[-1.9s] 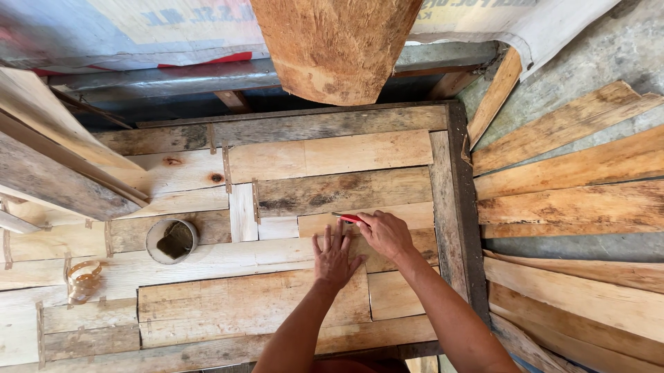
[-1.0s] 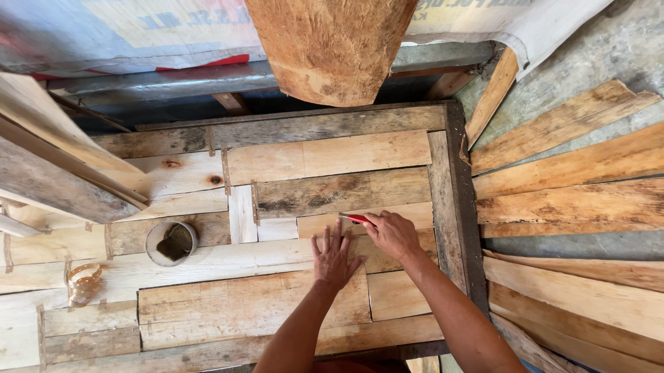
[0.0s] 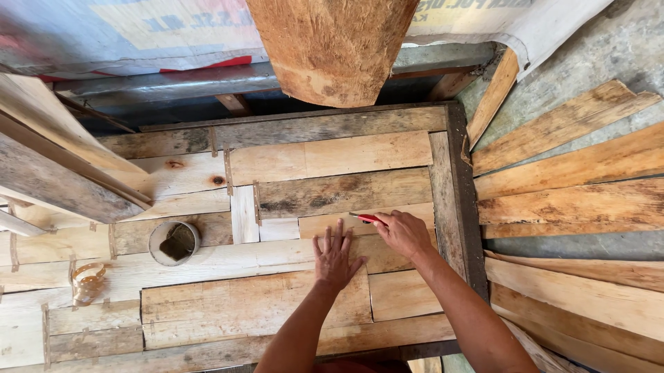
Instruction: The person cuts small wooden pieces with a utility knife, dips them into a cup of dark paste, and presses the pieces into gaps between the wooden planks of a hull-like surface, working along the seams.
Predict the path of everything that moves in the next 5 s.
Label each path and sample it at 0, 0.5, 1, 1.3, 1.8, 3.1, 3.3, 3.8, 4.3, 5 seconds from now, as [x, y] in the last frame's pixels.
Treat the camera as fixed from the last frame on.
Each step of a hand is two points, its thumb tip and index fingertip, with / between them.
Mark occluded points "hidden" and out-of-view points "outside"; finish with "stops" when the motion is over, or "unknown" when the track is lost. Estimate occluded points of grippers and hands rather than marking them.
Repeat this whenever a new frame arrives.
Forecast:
red utility knife: [371, 218] [374, 218] [378, 218] [384, 217] [396, 216] [423, 215] [426, 215] [430, 214] [434, 213] [441, 213]
right hand: [376, 224]/[378, 216] [379, 224]/[381, 215] [383, 222]/[385, 215] [388, 222]/[390, 215] [401, 221]/[402, 214] [429, 221]/[430, 213] [433, 219]/[433, 212] [435, 219]/[436, 211] [441, 218]/[440, 212] [448, 218]/[448, 212]

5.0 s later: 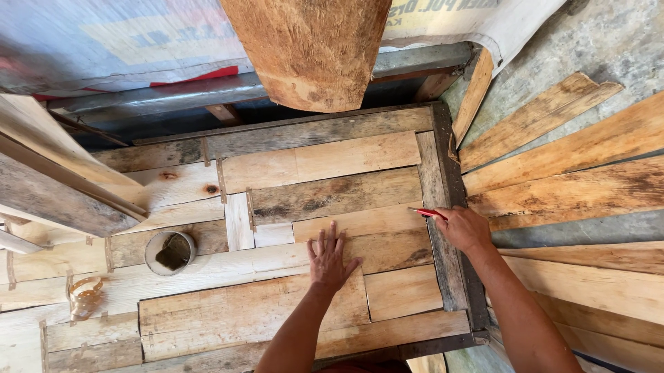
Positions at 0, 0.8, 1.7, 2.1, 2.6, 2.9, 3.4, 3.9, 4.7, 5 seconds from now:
red utility knife: [431, 212] [447, 210] [401, 243] stops
left hand: [362, 258]/[342, 230] [362, 258]/[342, 230] [353, 254]/[342, 230] [351, 254]/[342, 230] [352, 255]/[342, 230] [353, 254]/[341, 229] [353, 254]/[341, 229] [354, 254]/[342, 230] [363, 251]/[349, 224] [374, 243]/[356, 223]
right hand: [437, 217]/[438, 211] [447, 215]/[448, 209] [405, 251]/[406, 239] [398, 212]/[397, 201] [393, 211]/[396, 208] [394, 211]/[396, 207] [394, 211]/[398, 206] [398, 214]/[405, 200] [389, 208]/[391, 206] [394, 206]/[391, 205]

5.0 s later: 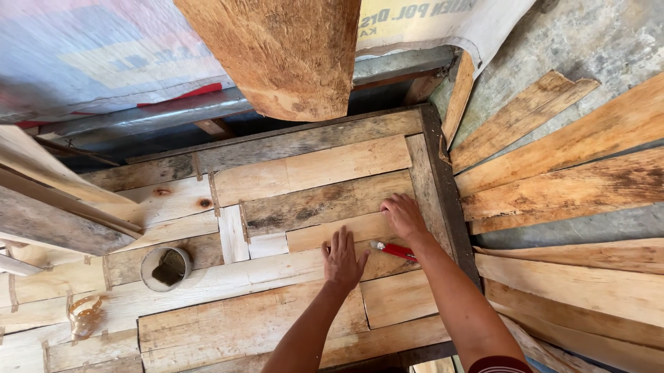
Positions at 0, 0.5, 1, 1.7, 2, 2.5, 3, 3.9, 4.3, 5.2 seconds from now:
red utility knife: [396, 251] [396, 251] [396, 251] [396, 251] [396, 251] [396, 252] [375, 245] [317, 238] [317, 237] [327, 234]
left hand: [369, 250]/[350, 230] [371, 247]/[361, 222] [374, 249]/[361, 223] [375, 252]/[361, 225] [370, 254]/[349, 228] [347, 249]/[339, 233] [326, 255]/[318, 236] [323, 261]/[315, 239] stops
right hand: [387, 212]/[384, 211] [388, 213]/[384, 213] [385, 211]/[383, 211] [386, 208]/[382, 206] [374, 217]/[378, 209] [399, 260]/[400, 244] [375, 253]/[377, 237] [324, 242]/[317, 228] [323, 241]/[317, 228] [334, 239]/[326, 226]

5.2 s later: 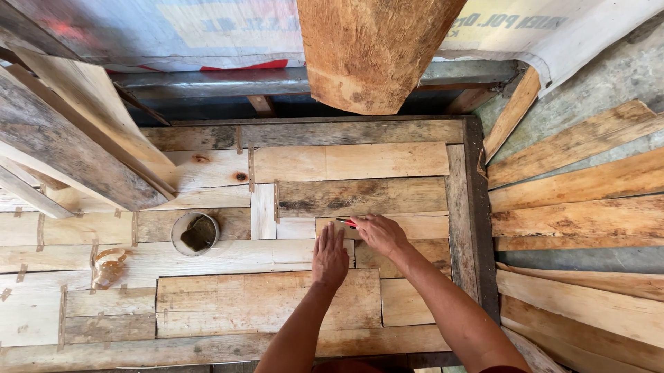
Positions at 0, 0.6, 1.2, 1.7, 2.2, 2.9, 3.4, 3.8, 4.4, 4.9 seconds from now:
red utility knife: [353, 224] [359, 224] [366, 226] [370, 227] [375, 226] [388, 226] [395, 225] [411, 226] [406, 251] [415, 252]
right hand: [359, 230]/[352, 216] [365, 230]/[359, 217] [372, 231]/[366, 217] [376, 232]/[370, 217] [381, 231]/[374, 217] [393, 228]/[388, 216] [399, 229]/[393, 216] [414, 229]/[409, 216] [405, 243]/[405, 229] [408, 222]/[414, 207]

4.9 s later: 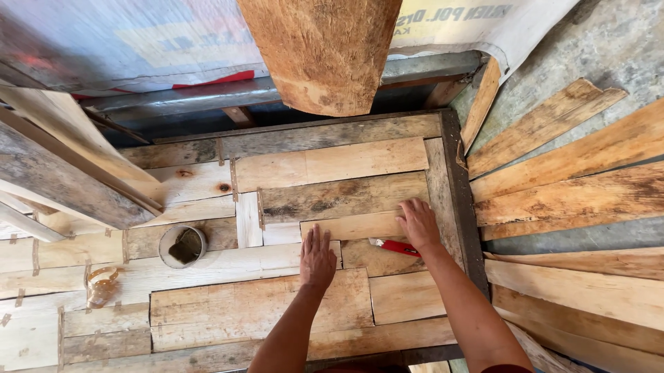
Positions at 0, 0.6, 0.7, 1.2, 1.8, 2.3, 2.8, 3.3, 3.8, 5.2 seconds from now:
short thin wood sliver: hidden hidden hidden hidden hidden hidden hidden [325, 215] [323, 218] [349, 248]
right hand: [396, 219]/[400, 204] [390, 214]/[395, 209] [381, 217]/[388, 213] [370, 218]/[372, 220] [358, 215]/[361, 218] [338, 222]/[343, 217] [340, 215]/[343, 216] [346, 212]/[350, 210] [333, 216]/[335, 212] [358, 259]/[359, 258]

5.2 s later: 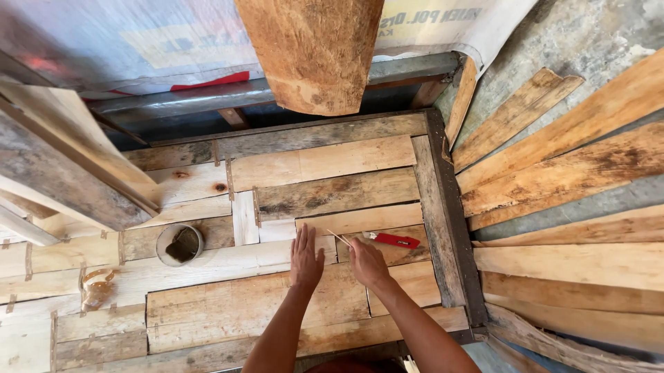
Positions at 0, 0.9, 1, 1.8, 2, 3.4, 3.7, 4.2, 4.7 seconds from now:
curled brown paper tape strip: [98, 287] [98, 287] [98, 287] [98, 287] [98, 287] [115, 283] [129, 289] [168, 283] [166, 280]
left hand: [321, 248]/[311, 227] [288, 311]/[289, 303] [287, 311]/[289, 303] [294, 299]/[293, 286] [292, 297]/[291, 287] [143, 272]/[147, 264] [168, 289]/[175, 286] [171, 285]/[174, 282] [174, 278]/[179, 274]
right hand: [350, 250]/[351, 249] outside/[286, 353] [292, 366]/[289, 354] [314, 308]/[313, 301] [314, 304]/[314, 299] [186, 282]/[192, 281] [180, 277]/[185, 274] [207, 276]/[210, 273] [195, 276]/[200, 275]

